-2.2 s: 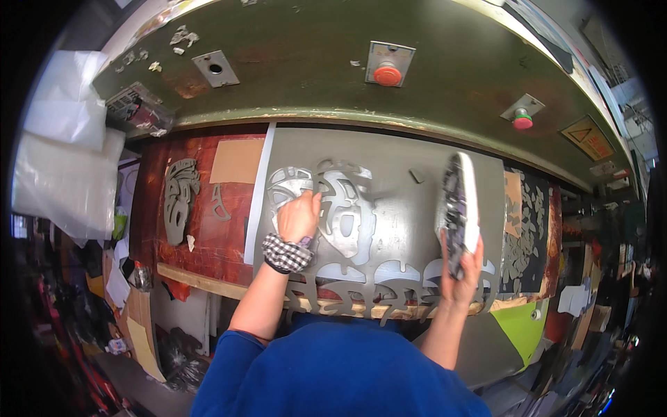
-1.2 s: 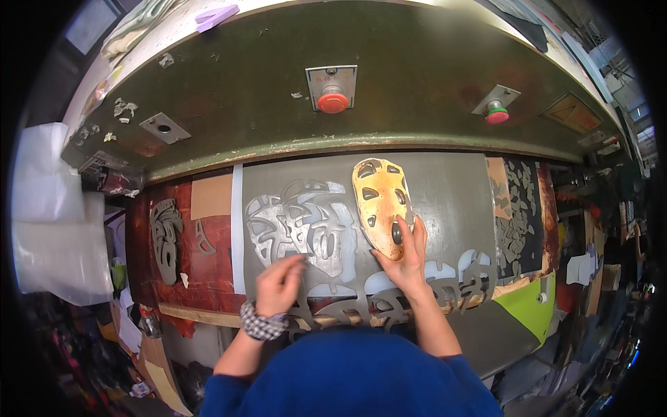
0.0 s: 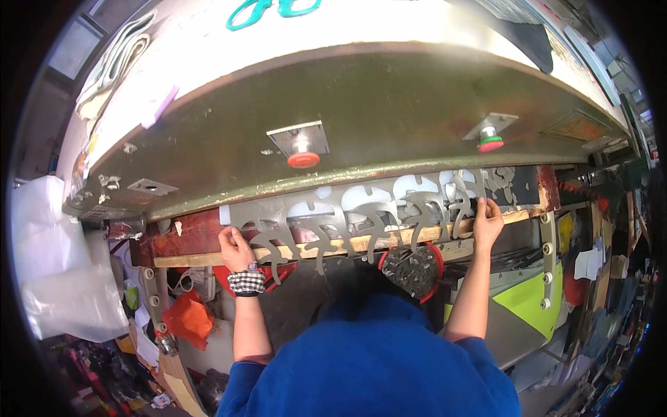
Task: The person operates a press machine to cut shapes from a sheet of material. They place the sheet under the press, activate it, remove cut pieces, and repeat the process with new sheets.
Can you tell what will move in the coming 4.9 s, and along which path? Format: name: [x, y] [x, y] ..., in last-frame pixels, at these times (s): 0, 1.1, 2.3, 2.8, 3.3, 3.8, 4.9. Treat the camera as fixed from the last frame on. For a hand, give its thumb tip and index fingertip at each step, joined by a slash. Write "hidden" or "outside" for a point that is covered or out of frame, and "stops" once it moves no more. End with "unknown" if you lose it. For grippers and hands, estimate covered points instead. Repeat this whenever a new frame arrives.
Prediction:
yellow shoe-shaped cutting die: hidden [372, 247] [417, 237] [444, 238] [505, 301] [500, 269] [422, 198]
large grey material sheet: [352, 214] [365, 240] stops
red sliding press table with cutting board: [349, 221] [362, 253] [362, 253] [362, 253] [362, 253] [362, 253] [357, 239]
grey cut shoe piece: hidden hidden [404, 245] [378, 255] [372, 258] [366, 261] hidden
left hand: [234, 229]/[232, 230] [330, 244]/[327, 230] [408, 232]/[406, 244] [363, 242]/[357, 255] [398, 230]/[392, 221] [430, 337]/[439, 334] [232, 274]/[228, 271]
right hand: [481, 196]/[485, 198] [369, 287]/[393, 252] [433, 268]/[437, 243] [463, 268]/[451, 247] [512, 323]/[506, 299] [478, 315]/[492, 292] [443, 198]/[478, 177]

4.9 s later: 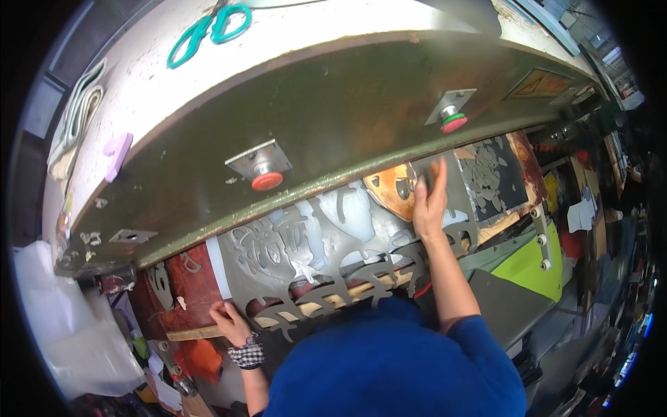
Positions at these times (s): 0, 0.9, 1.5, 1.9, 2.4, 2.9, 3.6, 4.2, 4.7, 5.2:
yellow shoe-shaped cutting die: [394, 190] [372, 163] [384, 183] [393, 203] [444, 184] [501, 209] [402, 163] hidden hidden [395, 156]
large grey material sheet: [344, 238] [326, 216] [334, 222] [343, 233] [343, 233] [348, 225] [323, 233] [304, 215] [315, 201] [322, 208]
red sliding press table with cutting board: [342, 242] [360, 202] [352, 212] [350, 230] [350, 230] [350, 230] [338, 232] [327, 230] [334, 190] [340, 194]
grey cut shoe piece: hidden hidden hidden [369, 220] [349, 227] [260, 284] hidden hidden hidden hidden
left hand: [228, 302]/[223, 299] [209, 258]/[206, 256] [234, 300]/[234, 300] [239, 298]/[231, 293] [329, 206]/[336, 217] [231, 281]/[226, 274] [232, 318]/[223, 316] [202, 253]/[193, 250] [194, 246]/[192, 248] [196, 279]/[189, 278]
right hand: [415, 185]/[447, 157] [376, 198]/[398, 170] [373, 223]/[393, 183] [396, 240]/[411, 203] [467, 208]/[447, 192] [507, 234]/[495, 214] [414, 187]/[435, 157] [390, 90]/[443, 74] [400, 159]/[408, 163] [385, 189]/[402, 157]

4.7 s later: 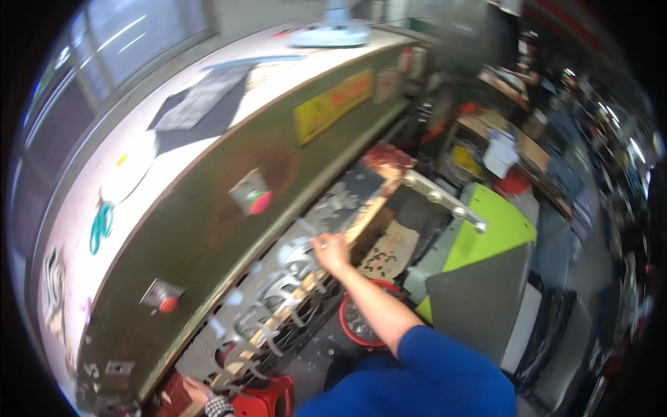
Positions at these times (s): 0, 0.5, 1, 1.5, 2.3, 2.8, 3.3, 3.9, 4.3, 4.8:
yellow shoe-shaped cutting die: hidden [292, 252] [312, 236] [355, 201] [384, 223] stops
large grey material sheet: [261, 308] [266, 313] [266, 313] [266, 313] [260, 308] [256, 312] [262, 317] [257, 320] stops
red sliding press table with cutting board: [283, 284] [292, 283] [281, 309] stops
bunch of grey cut shoe pieces: [236, 386] [236, 386] [236, 386] [236, 386] [236, 386] [237, 350] [193, 323] [110, 315] [233, 370] [161, 372]
grey cut shoe piece: hidden hidden [313, 241] [233, 236] hidden hidden hidden hidden hidden hidden
left hand: [185, 376]/[185, 377] [198, 401]/[193, 402] [276, 282]/[270, 274] [194, 225]/[206, 227] [206, 380]/[193, 380] [256, 390]/[245, 372] [212, 362]/[193, 341] [75, 343]/[71, 318] [261, 415]/[252, 393] [140, 390]/[138, 379]
right hand: [311, 242]/[321, 241] [305, 277]/[305, 245] [329, 249]/[338, 228] [374, 212]/[373, 202] [351, 266]/[349, 255] [282, 377]/[282, 364] [270, 371]/[271, 358] [266, 395]/[265, 384] [264, 392]/[268, 396] [265, 386]/[273, 394]

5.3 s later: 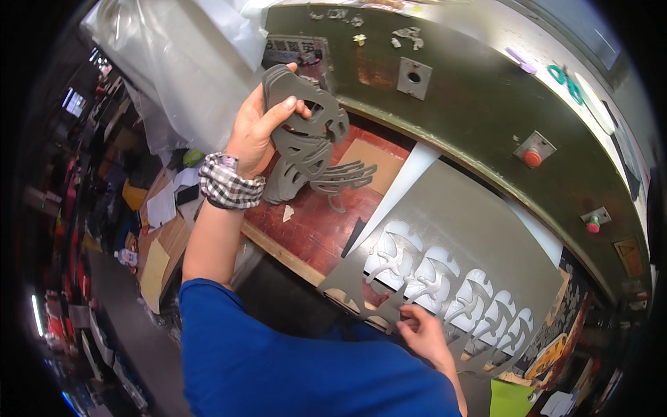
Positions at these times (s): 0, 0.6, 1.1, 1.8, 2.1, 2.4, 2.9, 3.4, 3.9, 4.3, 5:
yellow shoe-shaped cutting die: [547, 357] [547, 357] [547, 357] [548, 354] [551, 351] [551, 366] [545, 310] [438, 213] [457, 195] stops
large grey material sheet: [453, 266] [446, 262] [447, 262] [475, 276] [474, 279] [473, 275] [469, 256] [469, 256] [474, 244] [471, 240] [462, 256]
red sliding press table with cutting board: [412, 245] [412, 245] [412, 245] [412, 245] [412, 245] [412, 245] [412, 245] [412, 245] [447, 234] [445, 233] [441, 249]
bunch of grey cut shoe pieces: [310, 130] [310, 140] [300, 160] stops
left hand: [291, 97]/[295, 72] [303, 164]/[321, 156] [286, 208]/[297, 192] [365, 237]/[373, 213] [365, 232]/[372, 209] [375, 239]/[380, 215] [389, 244]/[390, 218] [396, 247]/[396, 220] [371, 205]/[367, 207] [382, 188]/[376, 195] [353, 216]/[353, 213]
right hand: [399, 324]/[402, 310] [435, 319]/[433, 313] [452, 314]/[450, 312] [522, 358]/[538, 363] [528, 355]/[547, 361] [547, 382]/[547, 365] [538, 342]/[544, 321] [425, 258]/[454, 218] [591, 238]/[608, 255] [577, 251]/[599, 267] [547, 281]/[554, 278]

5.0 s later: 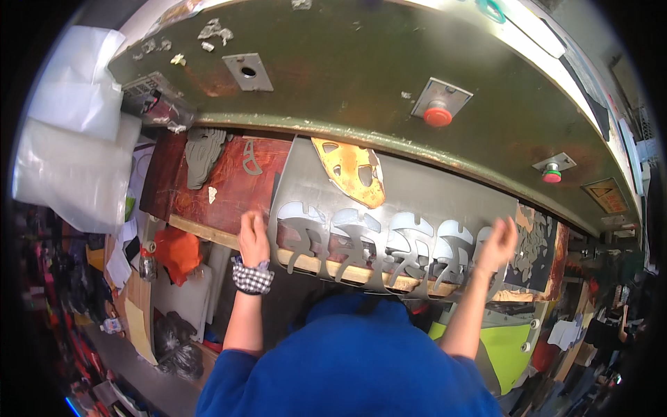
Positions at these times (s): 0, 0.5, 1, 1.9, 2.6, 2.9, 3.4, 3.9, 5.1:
yellow shoe-shaped cutting die: [349, 170] [352, 205] [387, 210] [402, 198] [408, 190] [411, 186] [415, 180] [395, 229] [525, 331]
large grey material sheet: [391, 219] [392, 242] [392, 242] [392, 242] [384, 209] [390, 206] [389, 221] [383, 252] [383, 252]
red sliding press table with cutting board: [363, 219] [354, 236] [354, 236] [369, 231] [375, 220] [376, 212] [375, 220] [375, 243] [375, 243]
grey cut shoe piece: hidden [330, 219] [341, 231] [319, 221] stops
left hand: [259, 218]/[260, 214] [301, 222]/[297, 214] [311, 203]/[305, 209] [263, 234]/[253, 223] [273, 164]/[275, 171] [276, 168]/[276, 173] [268, 210]/[272, 213] [346, 206]/[348, 187] [344, 181]/[335, 188]
right hand: [498, 224]/[507, 217] [354, 246]/[388, 209] [400, 244]/[415, 217] [401, 243]/[438, 198] [523, 176]/[560, 191] [449, 220]/[475, 202] [464, 246]/[484, 235] [389, 271]/[425, 233] [528, 349]/[520, 328]

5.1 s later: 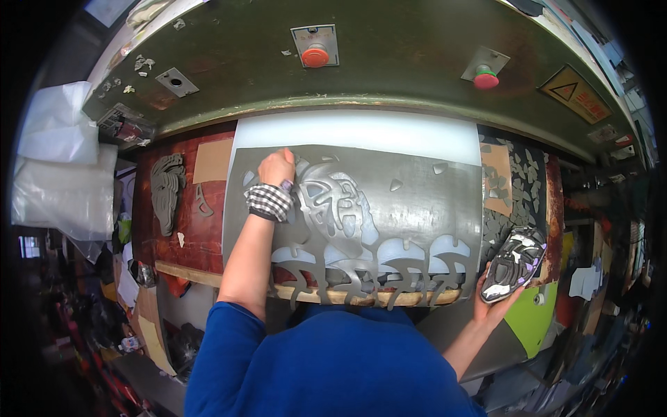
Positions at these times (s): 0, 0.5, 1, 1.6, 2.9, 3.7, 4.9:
yellow shoe-shaped cutting die: [513, 265] [520, 247] [501, 197] [416, 163] [415, 129] [439, 173] [518, 261]
large grey material sheet: [356, 219] [356, 219] [356, 219] [356, 219] [348, 161] [354, 234] [354, 234]
red sliding press table with cutting board: [352, 214] [352, 214] [352, 214] [351, 216] [400, 168] [360, 213] [360, 213]
grey cut shoe piece: hidden hidden hidden hidden hidden [426, 178] [383, 166]
left hand: [287, 149]/[283, 158] [366, 232]/[371, 230] [453, 305]/[463, 300] [219, 220]/[209, 207] [242, 155]/[234, 149] [324, 200]/[328, 180] [369, 129]/[382, 139]
right hand: [523, 286]/[510, 264] [510, 281]/[509, 266] [484, 246]/[502, 227] [436, 205]/[460, 163] [448, 179]/[452, 182] [457, 198]/[469, 179] [421, 246]/[440, 226]

